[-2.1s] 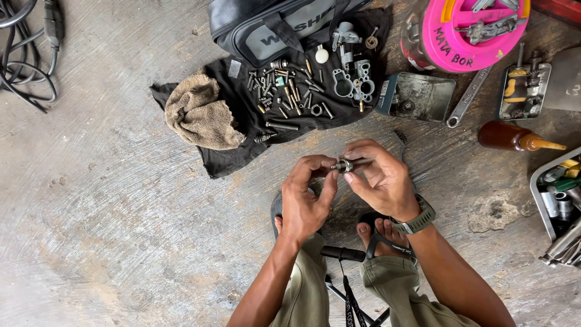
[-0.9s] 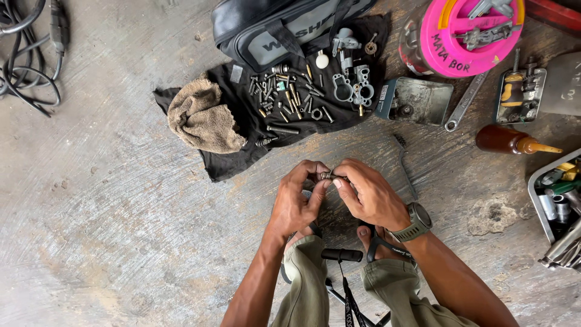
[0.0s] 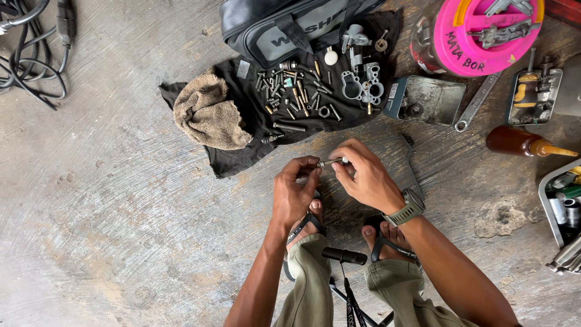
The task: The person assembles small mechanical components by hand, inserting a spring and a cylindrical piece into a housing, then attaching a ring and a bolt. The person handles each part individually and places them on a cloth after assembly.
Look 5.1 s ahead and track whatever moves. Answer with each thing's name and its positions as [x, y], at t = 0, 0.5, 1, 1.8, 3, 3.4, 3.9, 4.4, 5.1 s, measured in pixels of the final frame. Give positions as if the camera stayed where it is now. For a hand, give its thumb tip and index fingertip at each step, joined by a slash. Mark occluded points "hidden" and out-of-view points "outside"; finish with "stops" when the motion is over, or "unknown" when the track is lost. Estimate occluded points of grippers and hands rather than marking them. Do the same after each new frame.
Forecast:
long metal bolt with nuts: [330, 162] [332, 168] [343, 168] [393, 162] [359, 133] [371, 145] [379, 149] [393, 160] [391, 174]
short metal bolt: [416, 109] [416, 109] [416, 109] [416, 109] hidden [440, 144] [423, 151] [410, 150] [408, 162]
large flat metal washer: hidden hidden hidden hidden hidden [458, 144] [438, 152] [425, 151] [423, 165]
left hand: [320, 171]/[316, 162] [324, 175]/[321, 164] [334, 174]/[333, 162] [384, 165]/[378, 153] [342, 132]/[346, 117] [348, 138]/[356, 118] [390, 152]/[397, 143] [424, 154]/[415, 155] [415, 171]/[414, 162]
right hand: [336, 165]/[332, 159] [338, 171]/[333, 167] [351, 173]/[345, 164] [412, 165]/[409, 156] [414, 103]/[412, 101] [472, 143]/[459, 129] [452, 153]/[442, 138] [437, 150]/[435, 150] [436, 172]/[440, 155]

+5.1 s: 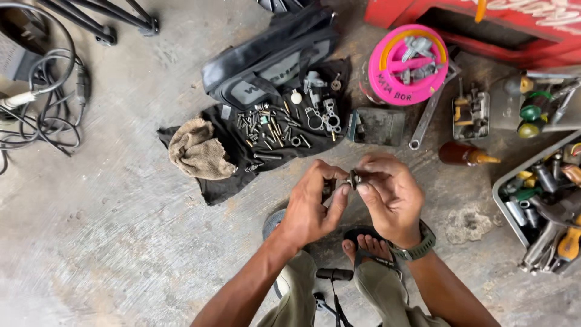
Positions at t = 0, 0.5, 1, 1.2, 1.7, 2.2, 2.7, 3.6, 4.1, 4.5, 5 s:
short metal bolt: [355, 179] [345, 186] [355, 185] [359, 183] [355, 179] [354, 180] [354, 181] [349, 177] [340, 178] stops
large flat metal washer: [353, 179] [346, 186] [355, 185] [359, 183] [356, 179] [356, 180] [356, 181] [350, 178] [341, 177] stops
left hand: [346, 184]/[345, 177] [340, 187]/[340, 178] [351, 187]/[351, 181] [351, 182]/[351, 182] [347, 182]/[354, 173] [346, 183]/[350, 178] [342, 186]/[349, 184] [346, 183]/[346, 177] [338, 187]/[338, 171] [335, 187]/[333, 171] [336, 183]/[340, 175]
right hand: [365, 184]/[367, 170] [355, 177]/[350, 188] [365, 175]/[360, 177] [369, 179]/[366, 178] [366, 180]/[367, 176] [357, 183]/[363, 175] [357, 184]/[364, 177] [353, 181]/[356, 180] [348, 180]/[350, 180] stops

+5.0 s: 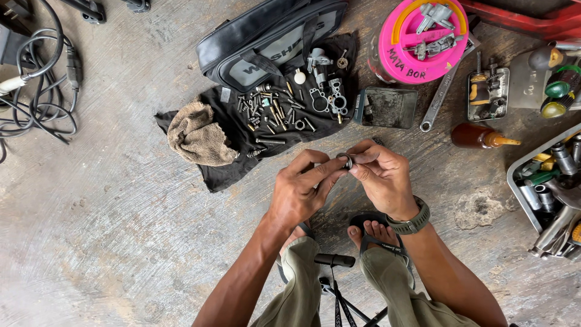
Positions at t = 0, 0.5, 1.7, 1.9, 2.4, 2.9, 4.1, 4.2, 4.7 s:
short metal bolt: [347, 163] [345, 167] [342, 162] [344, 165] [337, 161] [334, 159] [346, 163] stops
large flat metal washer: [348, 163] [346, 167] [342, 162] [344, 165] [337, 161] [333, 159] [346, 163] stops
left hand: [342, 169]/[347, 160] [339, 171]/[343, 163] [334, 159]/[338, 151] [338, 166]/[337, 155] [328, 156]/[326, 148] [322, 156]/[321, 149] [345, 168]/[345, 161] stops
right hand: [351, 167]/[357, 166] [351, 165]/[345, 155] [352, 165]/[353, 158] [353, 165]/[352, 159] [348, 164]/[350, 157] [343, 162]/[343, 156] [352, 166]/[353, 159] stops

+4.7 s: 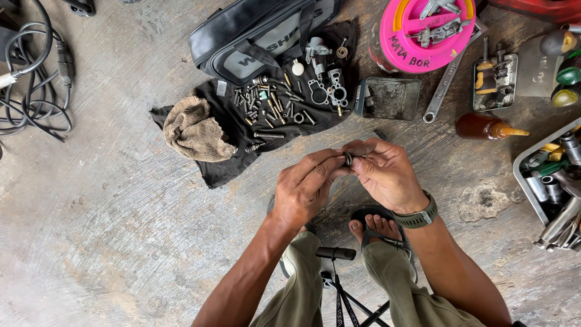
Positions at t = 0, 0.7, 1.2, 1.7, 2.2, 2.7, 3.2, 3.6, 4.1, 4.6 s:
small thin metal ring: hidden hidden hidden hidden hidden [339, 166] [350, 148] [359, 133] stops
small metal nut: hidden hidden hidden [337, 155] [334, 156] [315, 141] [338, 156] [337, 157] [339, 162] [335, 161]
left hand: [344, 166]/[346, 158] [348, 169]/[352, 160] [344, 165]/[348, 154] [337, 159]/[336, 151] [337, 161]/[334, 151] [315, 146]/[313, 141] [339, 158]/[339, 150] [342, 157]/[341, 144] [342, 160]/[343, 148] [339, 164]/[337, 151]

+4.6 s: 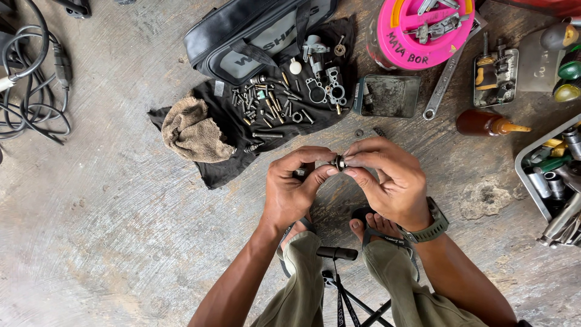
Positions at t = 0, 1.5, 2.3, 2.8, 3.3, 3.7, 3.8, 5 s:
long metal bolt with nuts: [302, 171] [304, 174] [306, 175] [311, 176] [314, 177] [311, 175] [311, 176] [289, 167]
short metal bolt: [341, 163] [344, 160] [344, 157] [348, 157] [347, 164] [345, 166] [345, 167] [338, 146]
large flat metal washer: [339, 163] [341, 160] [342, 157] [345, 158] [344, 164] [342, 166] [343, 167] [319, 154]
small metal nut: [333, 163] hidden [338, 158] [341, 159] [341, 166] [338, 166] [338, 167] [309, 151]
left hand: [337, 165]/[336, 152] [338, 160]/[340, 154] [344, 162]/[341, 147] [342, 162]/[340, 149] [343, 167]/[340, 159] [346, 169]/[340, 157] [345, 168]/[341, 158] [313, 154]/[307, 149]
right hand: [348, 164]/[349, 161] [352, 158]/[350, 159] [354, 158]/[348, 163] [355, 159]/[350, 159] [353, 168]/[350, 160] [350, 169]/[346, 160] [352, 169]/[347, 160] [344, 147]/[339, 141]

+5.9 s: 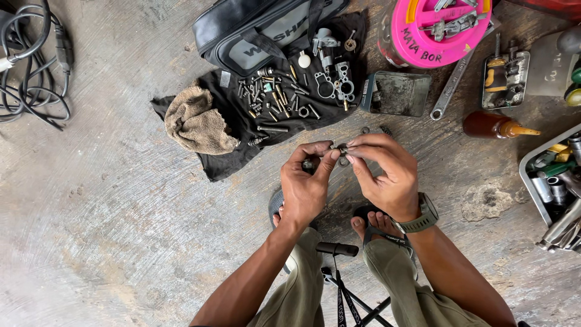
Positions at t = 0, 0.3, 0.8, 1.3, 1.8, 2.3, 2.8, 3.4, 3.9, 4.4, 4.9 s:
short metal bolt: [344, 150] [347, 153] [348, 161] [348, 163] [344, 159] [396, 138] [385, 137] hidden hidden [362, 139] [358, 148]
large flat metal washer: [337, 148] [337, 152] [341, 159] [341, 158] [339, 159] [330, 150] [313, 136] [294, 121] stops
small thin metal ring: [365, 130] [365, 130] [365, 130] [365, 130] [365, 130] [365, 130] [365, 130] [365, 130] [362, 131] [361, 136] [357, 145]
small metal nut: [329, 150] [334, 151] [340, 160] [333, 155] [327, 151] [321, 147] [315, 140] [308, 132] [327, 145] [329, 151] [345, 150]
left hand: [336, 150]/[330, 145] [339, 153]/[333, 147] [344, 163]/[338, 159] [341, 160]/[334, 157] [338, 162]/[333, 159] [326, 149]/[321, 145] [295, 128]/[293, 124] [310, 136]/[305, 133] [329, 150]/[324, 146] [332, 155]/[328, 150] [345, 153]/[342, 144]
right hand: [348, 153]/[350, 153] [349, 157]/[357, 146] [348, 169]/[346, 157] [349, 168]/[351, 150] [346, 164]/[345, 156] [401, 137]/[401, 135] [388, 138]/[388, 132] [365, 133]/[365, 131] [361, 133]/[365, 129] [363, 141]/[366, 137] [365, 149]/[366, 146]

